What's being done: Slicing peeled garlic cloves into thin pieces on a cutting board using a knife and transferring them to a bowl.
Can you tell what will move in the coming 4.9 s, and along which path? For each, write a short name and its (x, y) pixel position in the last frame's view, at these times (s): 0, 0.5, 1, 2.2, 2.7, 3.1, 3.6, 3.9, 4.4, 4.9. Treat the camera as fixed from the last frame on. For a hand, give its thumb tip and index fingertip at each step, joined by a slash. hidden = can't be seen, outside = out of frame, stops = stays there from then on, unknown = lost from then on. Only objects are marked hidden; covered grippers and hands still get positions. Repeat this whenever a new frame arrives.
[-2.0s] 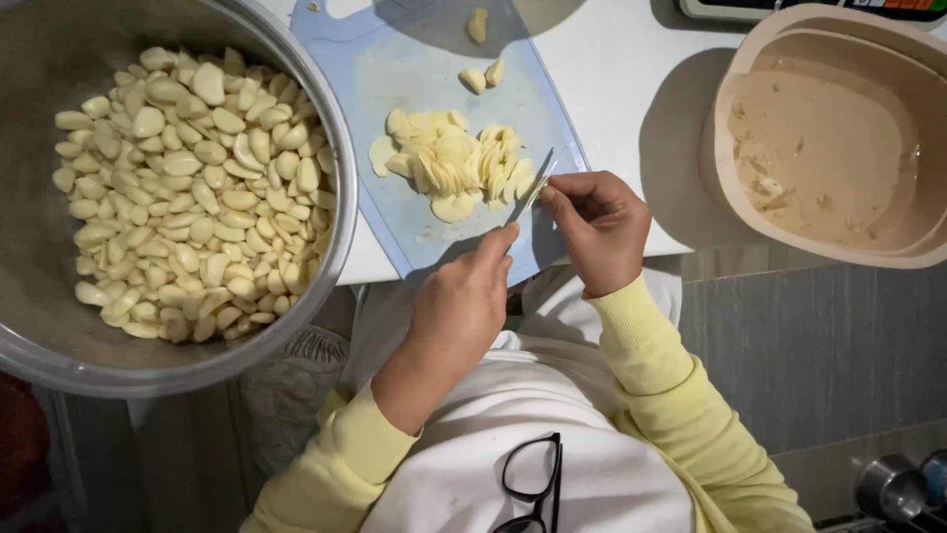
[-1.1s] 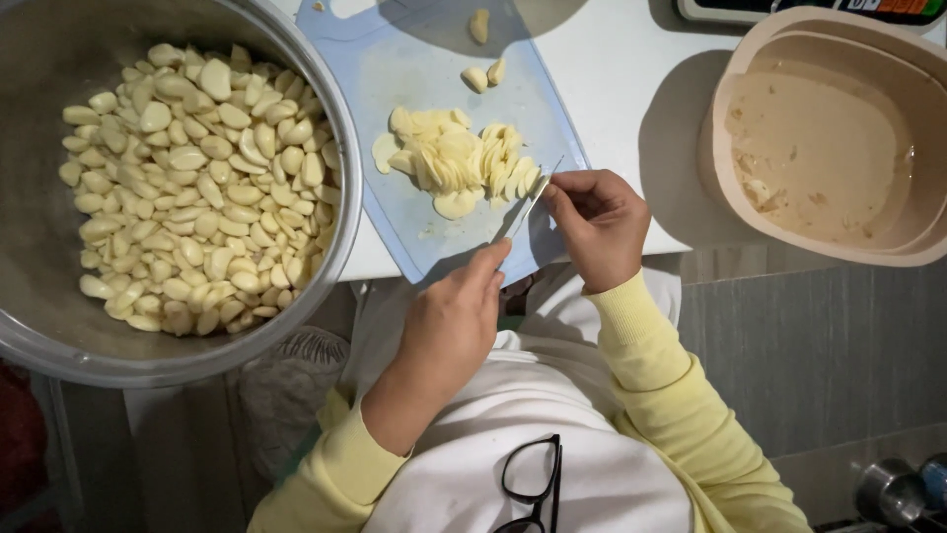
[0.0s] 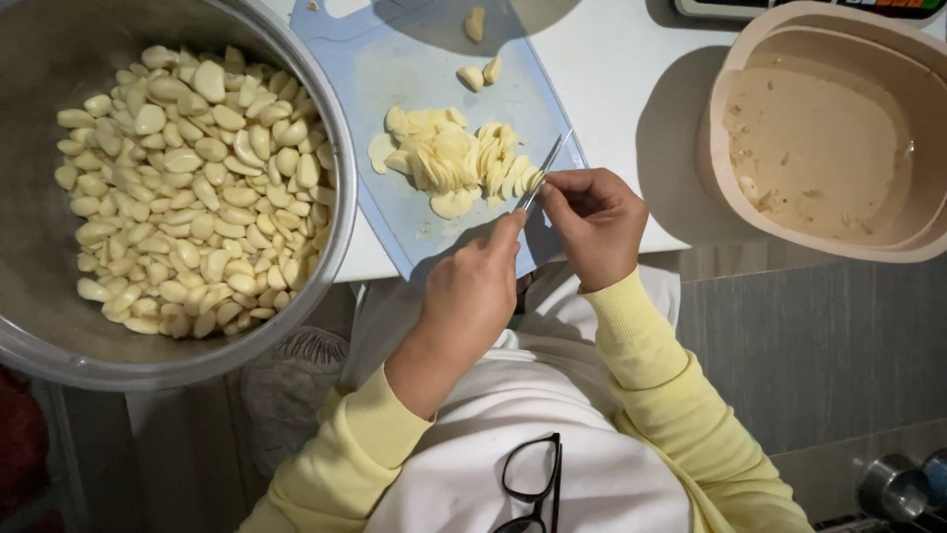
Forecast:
small kitchen knife: (537, 181) (525, 203) (527, 201) (522, 209) (503, 221) (502, 247) (498, 198) (518, 203) stops
plump peeled garlic clove: (469, 77) (469, 77) (469, 77) (469, 77) (469, 77) (463, 69) (547, 160) (540, 186) stops
left hand: (512, 243)/(519, 213) (497, 269)/(508, 238) (500, 267)/(511, 235) (498, 256)/(507, 229) (477, 263)/(494, 241) (471, 284)/(492, 271) (469, 267)/(479, 232) (496, 267)/(505, 233) (496, 275)/(508, 241) (498, 265)/(510, 233)
right hand: (546, 189)/(553, 180) (545, 188)/(554, 179) (545, 190)/(554, 181) (530, 195)/(538, 182) outside (464, 73)/(455, 57) (544, 177)/(553, 146) (537, 197)/(548, 176) stops

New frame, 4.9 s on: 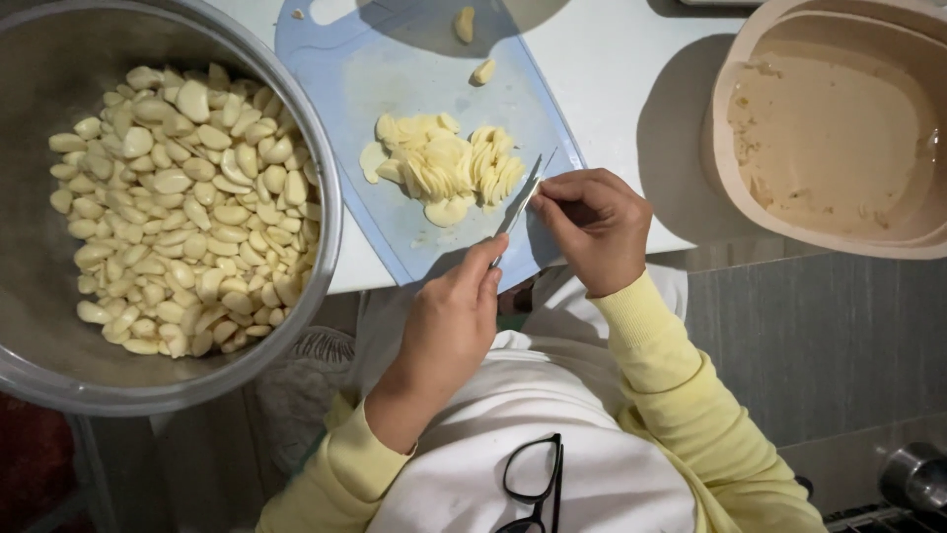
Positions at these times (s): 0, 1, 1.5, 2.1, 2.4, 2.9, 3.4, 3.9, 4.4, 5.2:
small kitchen knife: (518, 206) (512, 211) (520, 214) (526, 202) (531, 191) (525, 213) (529, 207) (529, 204) (522, 222) (542, 186)
left hand: (493, 275)/(505, 241) (483, 272)/(495, 241) (493, 285)/(505, 248) (499, 267)/(510, 234) (502, 255)/(511, 222) (495, 287)/(506, 249) (499, 278)/(510, 242) (498, 277)/(507, 243) (494, 295)/(507, 256) (510, 256)/(519, 221)

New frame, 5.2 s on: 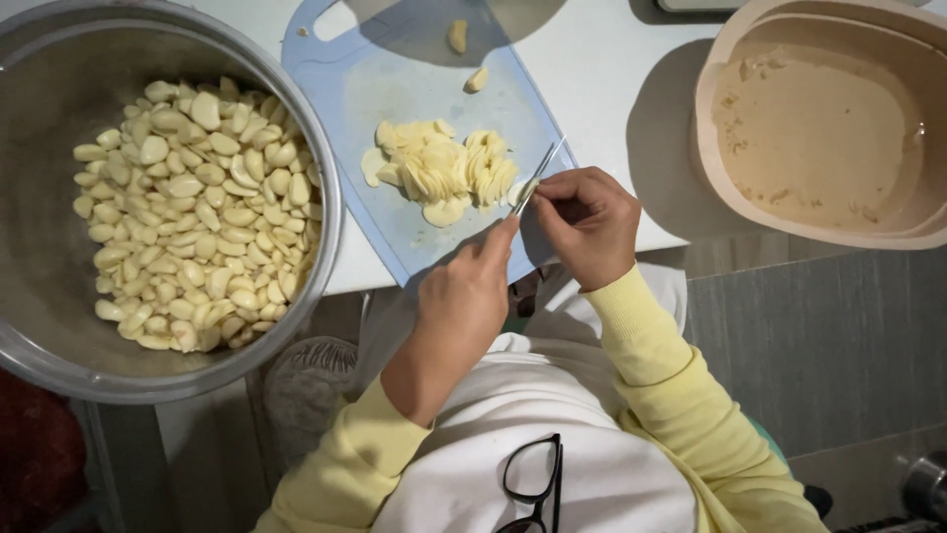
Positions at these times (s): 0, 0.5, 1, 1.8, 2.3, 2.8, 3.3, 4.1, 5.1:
small kitchen knife: (531, 184) (514, 211) (519, 207) (509, 212) (513, 215) (525, 191) (506, 214) (490, 231) (501, 207)
long peeled garlic clove: (457, 36) (457, 36) (457, 36) (457, 36) (457, 36) (457, 36) (457, 36) (457, 36) (524, 178)
left hand: (503, 252)/(511, 218) (488, 278)/(498, 242) (492, 275)/(502, 240) (481, 274)/(494, 241) (486, 282)/(496, 248) (498, 257)/(508, 225) (480, 274)/(493, 242) (468, 277)/(485, 255) (484, 270)/(494, 233)
right hand: (535, 196)/(541, 189) (532, 194)/(541, 190) (533, 195)/(542, 191) (532, 194)/(540, 191) (533, 196)/(540, 192) (532, 194)/(538, 191) (519, 204)/(526, 194) (456, 6)/(445, 26) (531, 191)/(540, 174)

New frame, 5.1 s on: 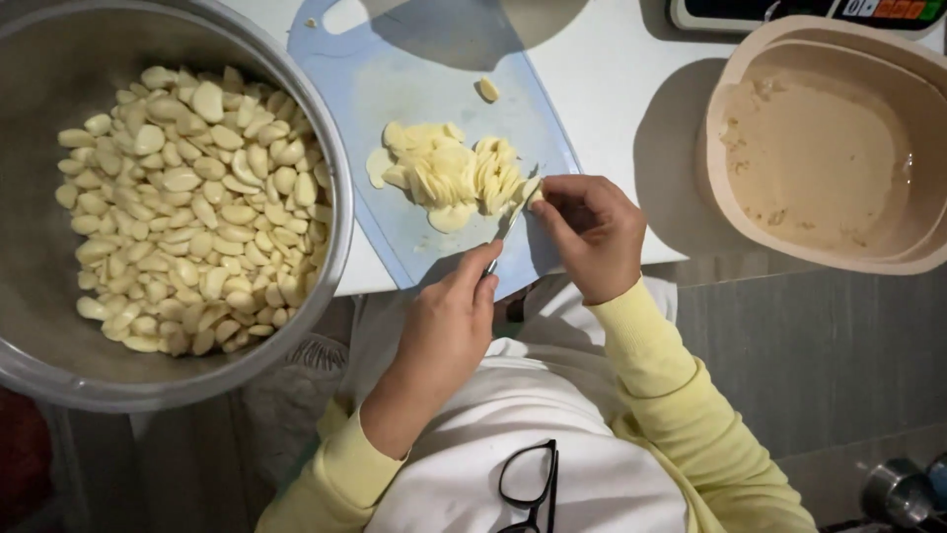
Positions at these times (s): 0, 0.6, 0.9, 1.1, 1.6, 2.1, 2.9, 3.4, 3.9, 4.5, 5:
small kitchen knife: (509, 219) (512, 220) (512, 222) (513, 217) (517, 215) (524, 207) (523, 202) (517, 215) (525, 202) (513, 216) (519, 214)

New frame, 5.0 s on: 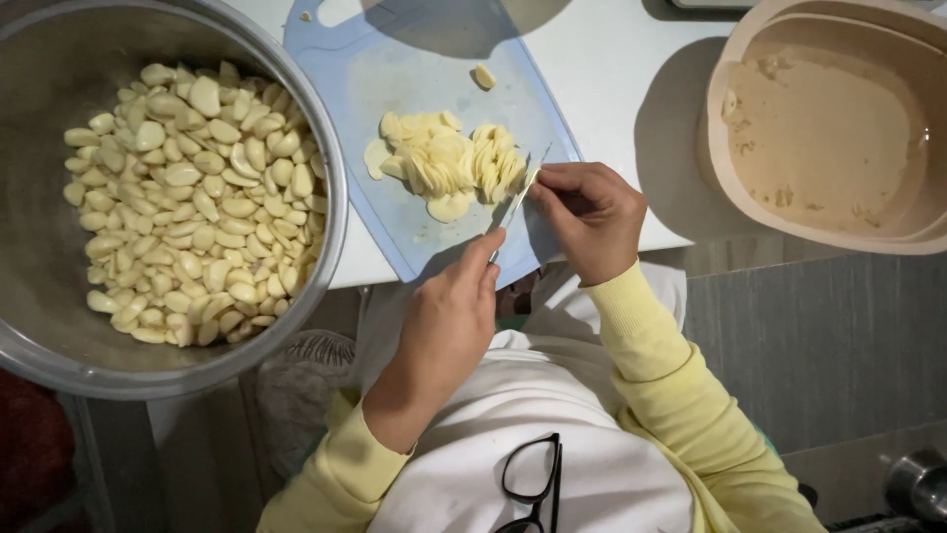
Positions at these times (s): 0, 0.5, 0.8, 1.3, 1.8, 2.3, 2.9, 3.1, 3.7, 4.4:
small kitchen knife: (516, 200) (518, 198) (525, 185) (530, 175) (520, 188) (515, 203) (516, 203) (516, 205) (524, 195) (524, 194)
left hand: (492, 272)/(501, 232) (494, 270)/(501, 233) (501, 254)/(508, 218) (505, 243)/(512, 210) (494, 258)/(502, 223) (490, 270)/(500, 235) (491, 272)/(500, 235) (491, 276)/(501, 239) (494, 266)/(504, 232) (497, 262)/(505, 230)

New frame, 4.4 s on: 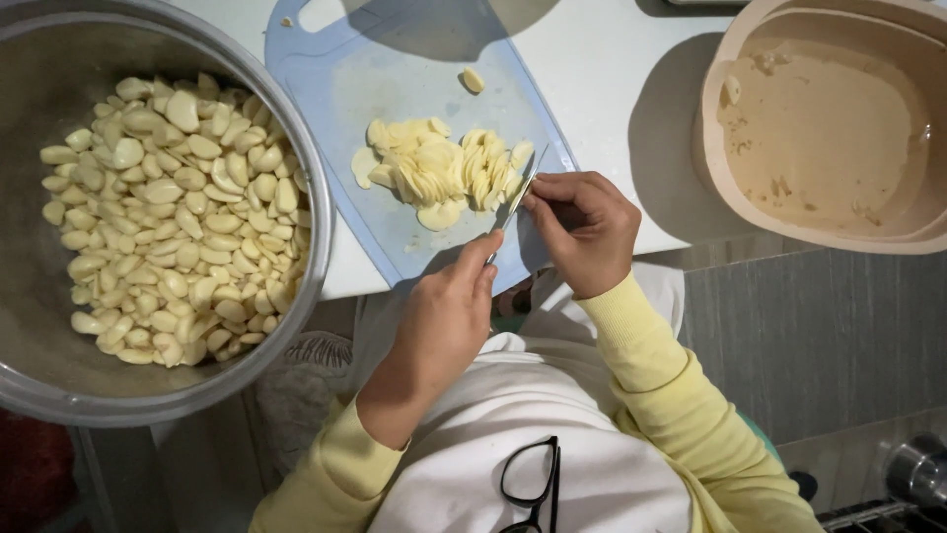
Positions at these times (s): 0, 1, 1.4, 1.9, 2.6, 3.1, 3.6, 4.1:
small kitchen knife: (516, 200) (513, 212) (516, 205) (521, 190) (513, 208) (517, 205) (528, 178) (506, 212)
left hand: (490, 270)/(498, 237) (486, 287)/(495, 246) (491, 277)/(499, 239) (498, 254)/(508, 220) (484, 281)/(495, 244) (491, 277)/(499, 238) (503, 248)/(512, 212) (474, 280)/(485, 246)

